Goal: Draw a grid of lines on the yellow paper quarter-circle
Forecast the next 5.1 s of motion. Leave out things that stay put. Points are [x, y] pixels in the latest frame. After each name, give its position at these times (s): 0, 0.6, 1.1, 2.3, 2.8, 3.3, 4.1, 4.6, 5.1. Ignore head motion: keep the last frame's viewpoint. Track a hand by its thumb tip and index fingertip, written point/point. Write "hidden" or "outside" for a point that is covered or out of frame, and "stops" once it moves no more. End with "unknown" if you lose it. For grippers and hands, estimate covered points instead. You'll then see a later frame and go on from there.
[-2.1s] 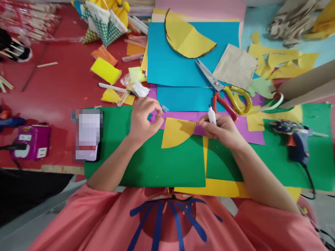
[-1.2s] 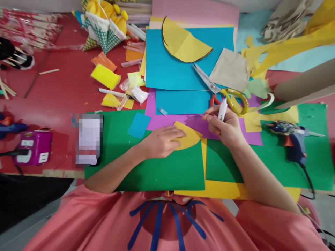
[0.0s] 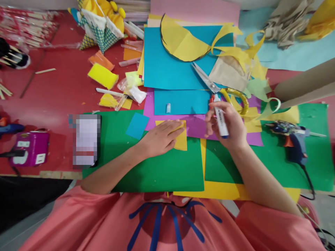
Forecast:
white marker with blue end: [220, 120] [213, 123] [207, 123] [208, 123] [207, 123] [207, 123] [206, 124] stops
right hand: [227, 107]/[211, 104] [203, 114]/[198, 119] [193, 118]/[196, 123] [194, 118]/[197, 124] [193, 118]/[196, 123] [192, 118]/[197, 125] [192, 120]/[196, 126] stops

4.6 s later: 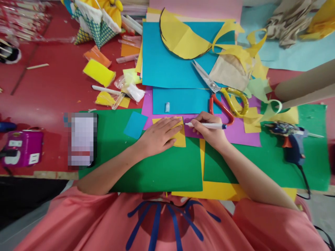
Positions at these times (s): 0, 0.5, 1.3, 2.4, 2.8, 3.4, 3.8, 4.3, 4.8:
white marker with blue end: [206, 125] [205, 125] [206, 126] [206, 129] [204, 128] [205, 130] [206, 136] [206, 137] [204, 139]
right hand: [192, 121]/[195, 126] [190, 121]/[195, 127] [191, 122]/[195, 128] [191, 125]/[195, 131] [190, 124]/[195, 132] [189, 129]/[195, 136] [191, 132]/[194, 138] [191, 133]/[194, 139] [190, 136]/[194, 142]

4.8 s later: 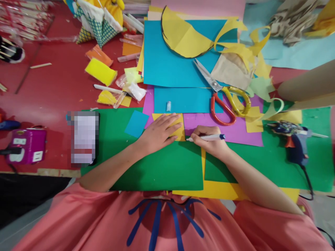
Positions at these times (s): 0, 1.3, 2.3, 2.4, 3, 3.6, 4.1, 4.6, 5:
yellow paper quarter-circle: [174, 126] [177, 137] [177, 135] [177, 133] [177, 133] [177, 131] [176, 130] [176, 129] [175, 128]
white marker with blue end: [206, 138] [209, 125] [209, 123] [209, 124] [205, 125] [209, 125] [205, 126] [211, 125] [206, 126]
left hand: [177, 136]/[181, 126] [177, 142]/[185, 134] [177, 140]/[184, 132] [177, 139]/[184, 131] [177, 138]/[183, 131] [178, 137]/[183, 127] [177, 137]/[183, 127] [177, 135]/[182, 124] [176, 134]/[182, 124]
right hand: [192, 135]/[195, 141] [195, 119]/[198, 125] [195, 118]/[198, 125] [195, 118]/[198, 124] [190, 120]/[194, 126] [194, 120]/[198, 126] [191, 121]/[195, 128] [196, 119]/[200, 126] [191, 122]/[194, 127]

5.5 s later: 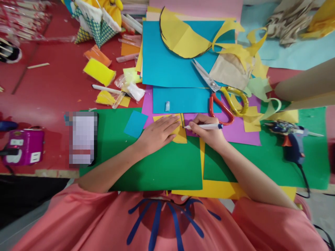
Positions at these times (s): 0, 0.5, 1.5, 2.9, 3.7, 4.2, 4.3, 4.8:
yellow paper quarter-circle: [174, 128] [172, 126] [172, 126] [173, 127] [173, 126] [179, 136] stops
white marker with blue end: [204, 127] [208, 128] [205, 129] [202, 134] [208, 127] [206, 125] stops
left hand: [175, 134]/[181, 123] [173, 132]/[179, 121] [174, 133]/[179, 121] [175, 134]/[178, 122] [174, 134]/[179, 121] [176, 141]/[183, 133] stops
right hand: [189, 123]/[194, 130] [192, 122]/[197, 130] [189, 126]/[194, 134] [188, 133]/[195, 139] [193, 125]/[198, 132] [192, 120]/[194, 124] stops

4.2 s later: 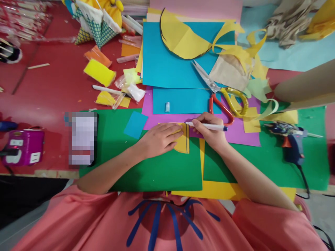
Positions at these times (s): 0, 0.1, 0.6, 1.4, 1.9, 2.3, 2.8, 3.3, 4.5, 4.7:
yellow paper quarter-circle: [178, 137] [178, 137] [178, 136] [178, 133] [178, 133] [177, 130] [177, 130] [176, 128] stops
left hand: [176, 142]/[183, 134] [176, 142]/[183, 134] [176, 142]/[183, 134] [176, 139]/[182, 130] [176, 138]/[182, 129] [175, 136]/[181, 127] [176, 136]/[182, 127] [175, 134]/[181, 125] stops
right hand: [192, 121]/[194, 125] [191, 121]/[194, 126] [190, 121]/[193, 126] [189, 121]/[193, 125] [191, 121]/[195, 127] [188, 122]/[191, 125] [191, 122]/[194, 128] [188, 123]/[192, 128] [188, 126]/[192, 131] [188, 126]/[193, 133]

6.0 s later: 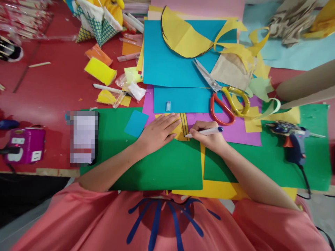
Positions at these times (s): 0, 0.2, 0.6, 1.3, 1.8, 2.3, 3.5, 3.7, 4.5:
yellow paper quarter-circle: [176, 126] [176, 126] [176, 126] [176, 126] [182, 138] [183, 137] [183, 138] [183, 138] [181, 133]
white marker with blue end: [204, 132] [206, 132] [204, 134] [205, 134] [216, 123] [207, 125] [206, 126] [207, 126] [203, 126]
left hand: [176, 134]/[181, 122] [176, 134]/[180, 122] [176, 134]/[181, 122] [176, 134]/[181, 122] [175, 141]/[187, 135] [177, 141]/[185, 134] [177, 142]/[184, 134] [177, 141]/[184, 133] [177, 138]/[182, 131]
right hand: [190, 130]/[197, 137] [191, 129]/[198, 136] [190, 131]/[196, 138] [190, 133]/[196, 140] [202, 116]/[203, 122] [192, 120]/[196, 126] [192, 121]/[196, 128] [193, 121]/[197, 128] [189, 122]/[192, 126]

